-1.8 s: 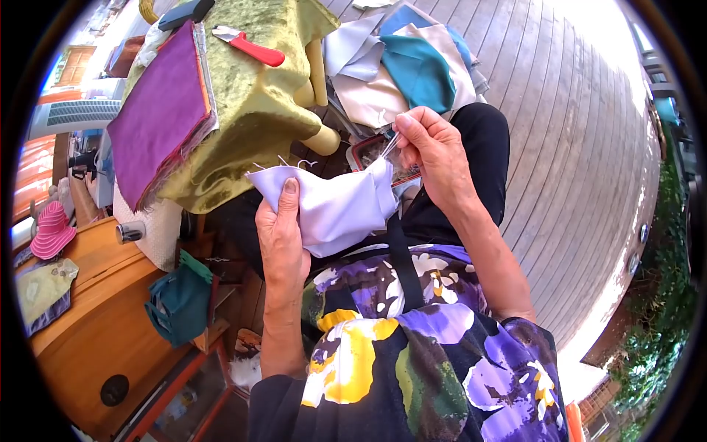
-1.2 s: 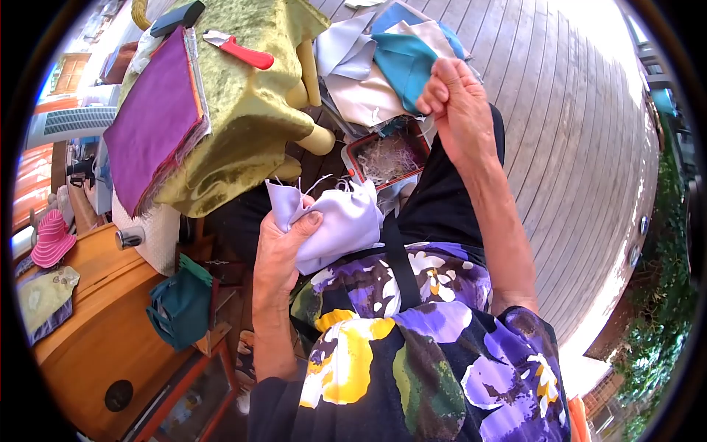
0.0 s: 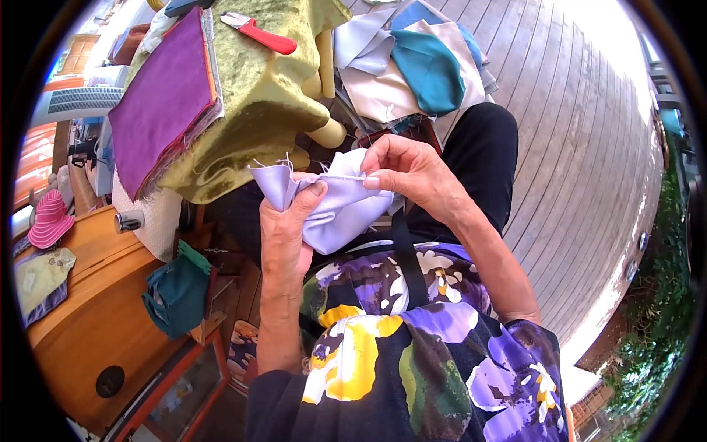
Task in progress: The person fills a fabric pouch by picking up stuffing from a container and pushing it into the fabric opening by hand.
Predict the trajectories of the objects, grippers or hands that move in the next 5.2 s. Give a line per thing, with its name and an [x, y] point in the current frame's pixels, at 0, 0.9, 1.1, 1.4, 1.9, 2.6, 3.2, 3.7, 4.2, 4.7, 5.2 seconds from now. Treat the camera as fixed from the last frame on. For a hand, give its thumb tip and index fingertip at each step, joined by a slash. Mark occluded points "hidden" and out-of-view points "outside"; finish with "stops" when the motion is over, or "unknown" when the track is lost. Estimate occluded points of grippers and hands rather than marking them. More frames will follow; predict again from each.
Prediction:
left hand: [317, 186]/[313, 180] [336, 196]/[337, 186] [331, 192]/[333, 183] [320, 191]/[321, 186] [344, 193]/[344, 185] [340, 192]/[342, 185] [341, 190]/[345, 183] [335, 190]/[339, 184] [324, 189]/[326, 182] [310, 184]/[308, 173] [319, 185]/[321, 178]
right hand: [365, 181]/[366, 172] [374, 153]/[375, 160] [399, 133]/[393, 145] [397, 147]/[392, 133] [367, 165]/[361, 170] [369, 155]/[369, 159] [413, 115]/[401, 118] [419, 117]/[407, 126] [405, 130]/[396, 133] [383, 156]/[374, 169] [396, 139]/[391, 144]

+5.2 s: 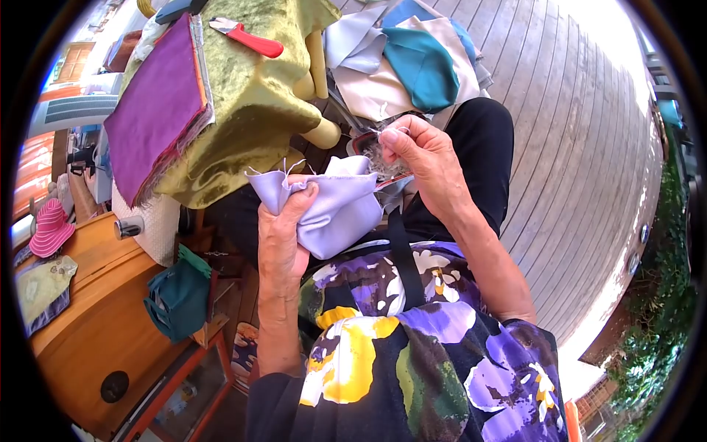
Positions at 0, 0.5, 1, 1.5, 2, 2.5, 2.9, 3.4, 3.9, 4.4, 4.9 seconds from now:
lavender fabric piece: [334, 208] [340, 209] [344, 211] [343, 209] [339, 206] [347, 206] [339, 194] [347, 195] [349, 203] [335, 198] [340, 196]
clump of loose lavender threads: hidden [387, 132] [356, 149] [409, 110] [390, 133] [371, 158] [374, 155] [380, 144] [394, 127] [397, 142] [394, 134]
left hand: [309, 187]/[311, 180] [326, 194]/[327, 189] [333, 193]/[335, 186] [330, 189]/[333, 184] [316, 183]/[321, 179] [337, 192]/[335, 181] [329, 183]/[326, 168] [335, 179]/[334, 171] [342, 181]/[339, 167] [316, 172]/[312, 158] [325, 167]/[317, 156]
right hand: [386, 137]/[381, 143] [399, 121]/[393, 130] [368, 150]/[363, 156] [427, 95]/[420, 107] [368, 171]/[365, 173] [367, 167]/[366, 170] [374, 159]/[374, 169] [368, 161]/[367, 160] [390, 130]/[383, 144] [394, 148]/[389, 160] [382, 145]/[379, 154]

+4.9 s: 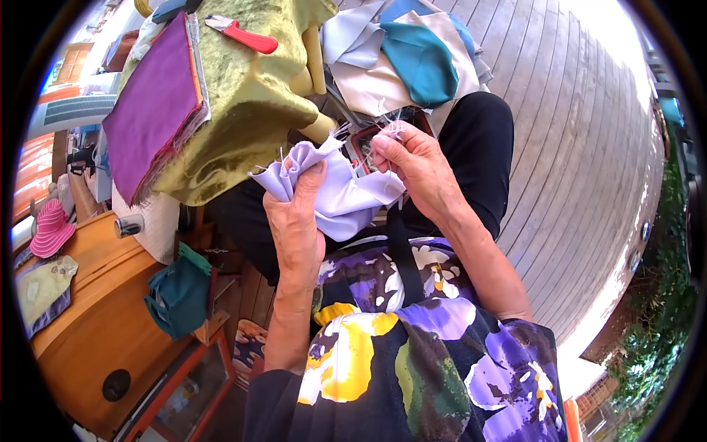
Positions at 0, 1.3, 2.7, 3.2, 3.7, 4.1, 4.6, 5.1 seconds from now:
lavender fabric piece: [336, 191] [302, 181] [257, 196] [288, 188] [286, 193] [291, 191] [283, 194] [263, 192]
clump of loose lavender threads: [390, 128] [379, 127] [539, 77] [328, 131] [328, 120] [333, 116] [338, 187] [404, 95]
left hand: [319, 163]/[312, 152] [281, 160]/[277, 152] [222, 177]/[215, 167] [271, 171]/[264, 160] [259, 165]/[260, 155] [265, 166]/[261, 154] [227, 155]/[239, 147] [195, 171]/[211, 158]
right hand: [378, 140]/[375, 149] [364, 145]/[355, 146] [525, 72]/[518, 66] [313, 140]/[315, 146] [318, 127]/[314, 135] [329, 111]/[325, 118] [343, 183]/[338, 173] [399, 104]/[397, 113]

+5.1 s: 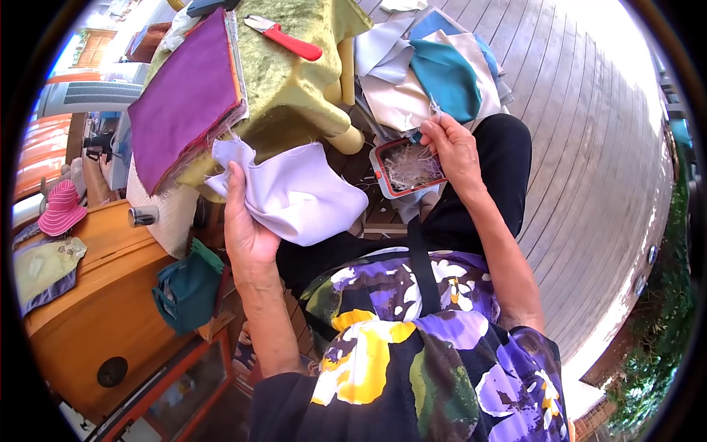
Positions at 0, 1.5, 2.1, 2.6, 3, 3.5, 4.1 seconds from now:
lavender fabric piece: [296, 194] [348, 190] [342, 187] [347, 197] [356, 198] [360, 199] [363, 196]
left hand: [231, 166]/[246, 156] [319, 173]/[319, 157] [308, 177]/[307, 160] [338, 173]/[322, 156] [347, 173]/[333, 158] [357, 177]/[345, 159] [373, 186]/[362, 164]
right hand: [430, 121]/[427, 130] [363, 158]/[371, 153] [376, 179]/[373, 177] [418, 163]/[411, 170] [403, 174]/[402, 177] [396, 175]/[395, 180] [398, 180]/[397, 183]

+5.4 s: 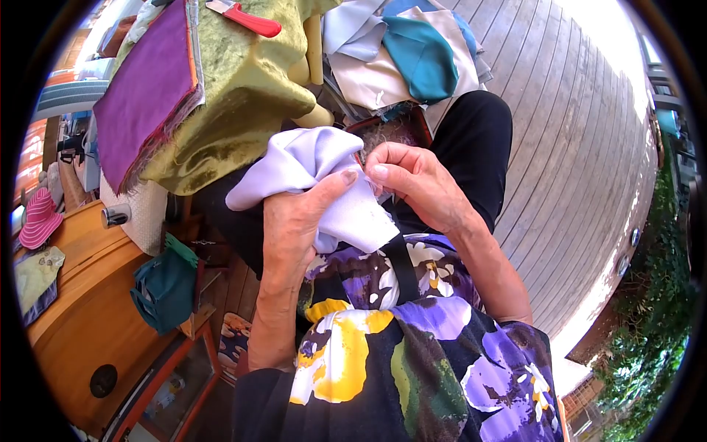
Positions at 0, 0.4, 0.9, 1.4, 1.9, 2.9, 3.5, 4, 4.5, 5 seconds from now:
lavender fabric piece: [320, 179] [322, 182] [323, 180] [333, 186] [334, 191] [337, 179] [335, 176] [337, 172] [340, 179] [342, 181]
left hand: [353, 175]/[332, 145] [355, 181]/[336, 148] [358, 177]/[336, 147] [359, 172]/[341, 149] [334, 155]/[334, 148] [335, 153]/[322, 135] [345, 150]/[328, 126] [359, 161]/[338, 134] [358, 165]/[341, 138] [371, 170]/[356, 147]
right hand: [375, 171]/[368, 179] [393, 159]/[394, 170] [378, 175]/[373, 178] [408, 137]/[404, 148] [404, 140]/[399, 147] [368, 183]/[365, 183] [379, 175]/[382, 164] [373, 177]/[376, 174] [385, 173]/[388, 171] [395, 174]/[396, 175]

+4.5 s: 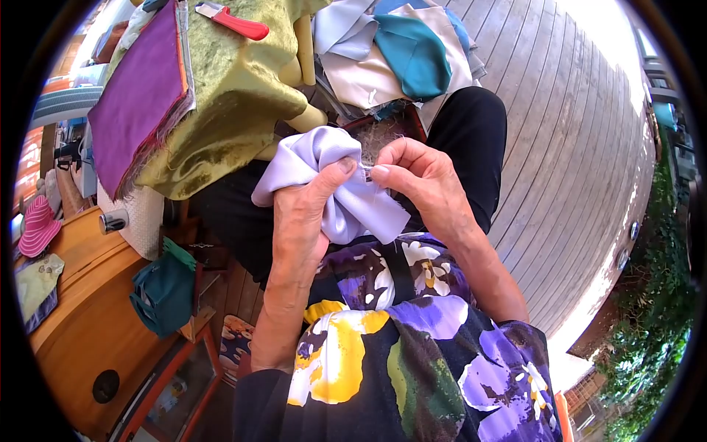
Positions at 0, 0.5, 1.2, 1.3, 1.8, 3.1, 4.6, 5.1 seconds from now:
lavender fabric piece: [330, 180] [332, 182] [331, 190] [333, 191] [325, 186] [316, 184] [329, 181] [315, 173]
left hand: [347, 166]/[330, 139] [360, 170]/[345, 148] [337, 167]/[330, 149] [332, 165]/[328, 148] [328, 160]/[319, 147] [320, 165]/[302, 148] [333, 157]/[317, 140] [309, 161]/[296, 140]
right hand: [376, 173]/[378, 171] [386, 173]/[387, 175] [395, 137]/[390, 141] [402, 133]/[394, 136] [453, 109]/[436, 114] [400, 143]/[402, 139] [405, 123]/[400, 131] [400, 120]/[396, 127]

